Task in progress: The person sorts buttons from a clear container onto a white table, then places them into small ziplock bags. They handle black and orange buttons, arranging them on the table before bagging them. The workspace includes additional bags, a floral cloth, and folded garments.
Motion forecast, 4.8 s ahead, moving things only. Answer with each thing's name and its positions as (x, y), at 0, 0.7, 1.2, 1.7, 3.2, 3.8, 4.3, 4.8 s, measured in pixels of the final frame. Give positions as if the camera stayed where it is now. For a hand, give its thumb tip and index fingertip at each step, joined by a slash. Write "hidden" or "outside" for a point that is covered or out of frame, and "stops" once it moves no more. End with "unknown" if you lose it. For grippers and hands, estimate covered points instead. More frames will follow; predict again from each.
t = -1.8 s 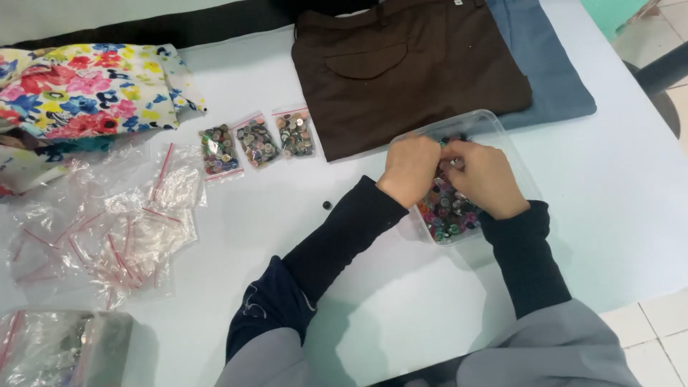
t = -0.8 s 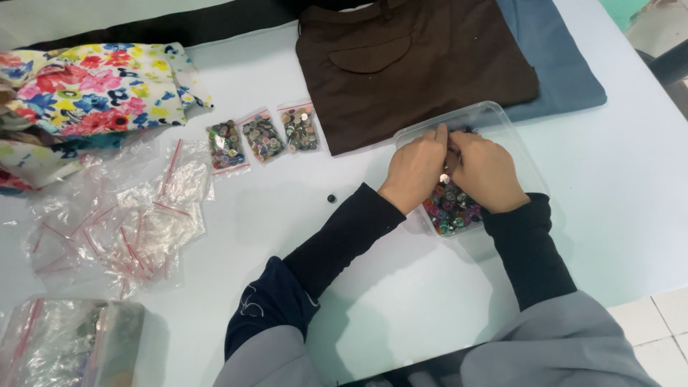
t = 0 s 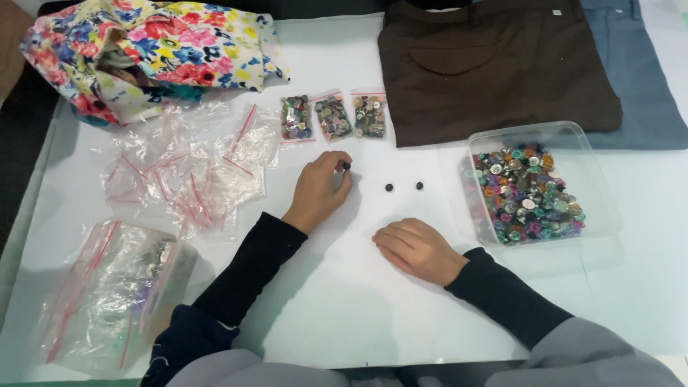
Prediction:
black button: (346, 166) (332, 193) (331, 194) hidden (361, 186) stops
black button: (419, 186) (398, 186) (383, 187) (387, 187) hidden hidden hidden hidden
left hand: (347, 174)/(349, 160) (331, 201)/(333, 191) (332, 198)/(335, 189) (344, 199)/(339, 187) (499, 191)/(517, 147) (496, 172)/(500, 164) (501, 154)/(520, 139) (505, 160)/(523, 138)
right hand: (380, 247)/(374, 239) (361, 193)/(359, 184) (381, 189)/(384, 176) (385, 190)/(385, 180) (500, 181)/(509, 152) (504, 186)/(507, 164) (530, 146)/(530, 141) (530, 155)/(530, 143)

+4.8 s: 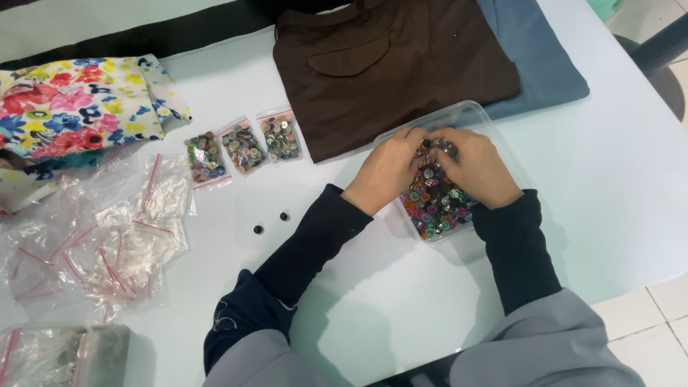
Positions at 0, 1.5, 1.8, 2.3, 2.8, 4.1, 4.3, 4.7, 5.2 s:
black button: hidden hidden hidden hidden hidden (355, 238) (329, 234) (345, 212) (346, 209)
pink button: hidden hidden hidden hidden hidden (332, 197) (302, 220) (309, 224) (315, 222)
left hand: (414, 158)/(425, 133) (418, 141)/(421, 117) (403, 171)/(405, 165) (397, 176)/(399, 184) (398, 179)/(402, 183) (332, 207)/(333, 193) (302, 228)/(302, 219) (314, 231)/(307, 225) (316, 226)/(312, 220)
right hand: (434, 149)/(432, 136) (432, 138)/(433, 137) (417, 172)/(416, 170) (416, 182)/(426, 181) (417, 189)/(425, 188) (357, 234)/(345, 238) (329, 240)/(325, 233) (346, 214)/(345, 204) (345, 214)/(346, 206)

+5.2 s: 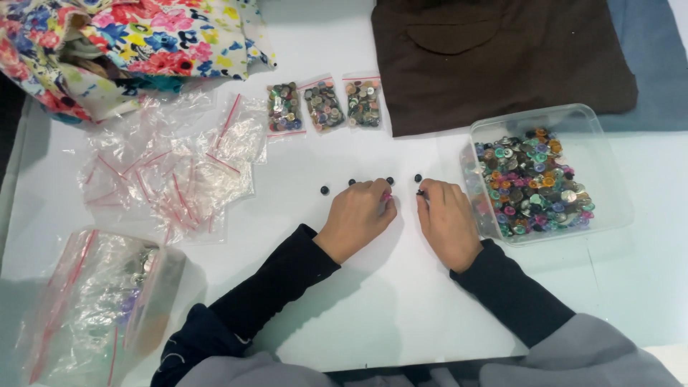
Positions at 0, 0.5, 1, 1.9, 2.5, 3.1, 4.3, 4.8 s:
black button: hidden hidden hidden hidden hidden (384, 189) (346, 200) (348, 200)
black button: hidden hidden hidden (543, 156) (558, 138) hidden (385, 197) (385, 197)
pink button: (388, 199) (499, 162) hidden hidden hidden hidden hidden hidden
left hand: (389, 203)/(385, 196) (494, 168)/(507, 154) (499, 175)/(509, 167) (518, 176)/(536, 154) (538, 160)/(532, 154) (386, 197)/(390, 185) (345, 212)/(344, 200) (443, 190)/(445, 174)
right hand: (419, 197)/(421, 189) (474, 215)/(485, 209) (530, 185)/(525, 175) (551, 162)/(541, 152) (561, 142)/(554, 131) (411, 228)/(406, 218) (408, 198)/(407, 192) (461, 214)/(461, 199)

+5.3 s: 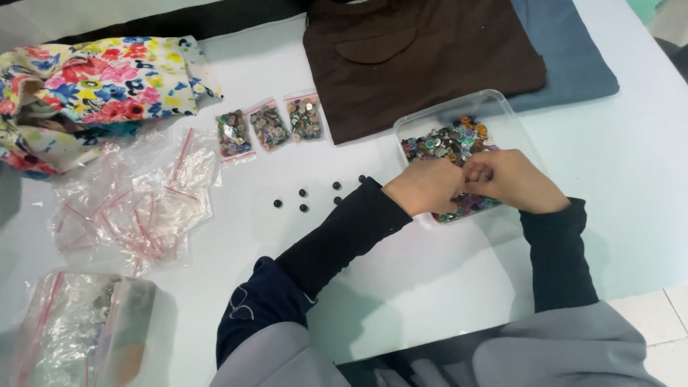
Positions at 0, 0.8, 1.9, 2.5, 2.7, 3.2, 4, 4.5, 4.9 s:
black button: hidden hidden hidden (468, 154) (466, 156) (448, 160) (343, 191) (293, 206) (289, 205)
left hand: (449, 202)/(439, 202) (436, 173)/(430, 177) (445, 156)/(436, 161) (458, 165)/(460, 162) (465, 160)/(469, 152) (446, 165)/(445, 160) (272, 231)/(272, 227) (268, 226)/(266, 227) (253, 231)/(250, 227)
right hand: (463, 190)/(466, 183) (475, 172)/(467, 164) (453, 196)/(451, 190) (476, 158)/(472, 150) (475, 160)/(468, 154) (456, 164)/(458, 159) (305, 229)/(299, 225) (284, 213)/(279, 205) (282, 211)/(275, 205)

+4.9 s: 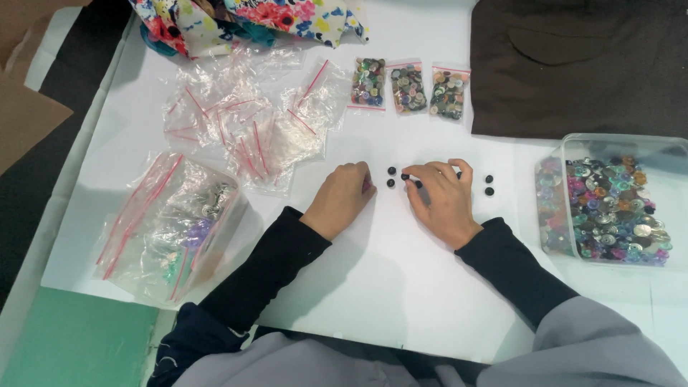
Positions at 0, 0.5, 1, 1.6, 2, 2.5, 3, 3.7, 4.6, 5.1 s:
black button: (405, 176) (369, 175) stops
black button: hidden hidden hidden hidden hidden hidden hidden (472, 196) (367, 179) (365, 178)
pink button: hidden hidden (426, 172) (613, 198) hidden hidden hidden hidden hidden hidden
left hand: (369, 189)/(365, 183) (347, 191)/(343, 190) (422, 179)/(434, 167) (621, 206)/(635, 197) (570, 196)/(570, 201) (572, 193)/(564, 201) (603, 196)/(616, 182) (488, 207)/(502, 197) (365, 190)/(367, 171) (351, 197)/(346, 175)
right hand: (408, 181)/(404, 172) (370, 175)/(367, 170) (434, 186)/(432, 175) (618, 205)/(607, 197) (620, 209)/(617, 189) (588, 225)/(594, 214) (631, 199)/(632, 176) (496, 206)/(502, 176) (387, 189)/(389, 171) (356, 203)/(355, 184)

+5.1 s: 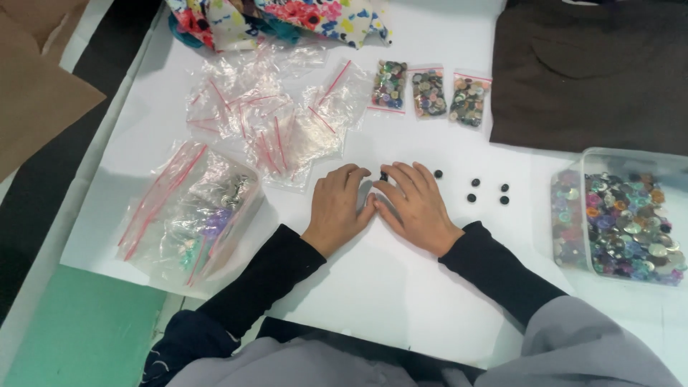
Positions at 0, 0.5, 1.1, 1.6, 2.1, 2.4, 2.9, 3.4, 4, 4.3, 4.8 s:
small clear ziplock bag: hidden hidden (312, 139) (373, 173) (468, 212) (474, 204) (483, 207) (484, 198) (467, 201) (466, 199) (439, 117)
left hand: (370, 195)/(367, 174) (306, 176)/(300, 147) (314, 173)/(292, 140) (374, 179)/(354, 157) (474, 220)/(466, 198) (480, 209)/(474, 177) (494, 168)/(523, 207) (507, 174)/(511, 198) (506, 183)/(498, 208) (491, 184)/(487, 204) (434, 86)/(463, 104)
right hand: (376, 201)/(375, 183) (316, 162)/(308, 136) (325, 152)/(321, 152) (384, 206)/(374, 196) (493, 205)/(478, 207) (496, 202)/(490, 200) (513, 197)/(500, 198) (508, 200)/(510, 189) (480, 204)/(480, 205) (490, 204)/(481, 209) (432, 217)/(433, 192)

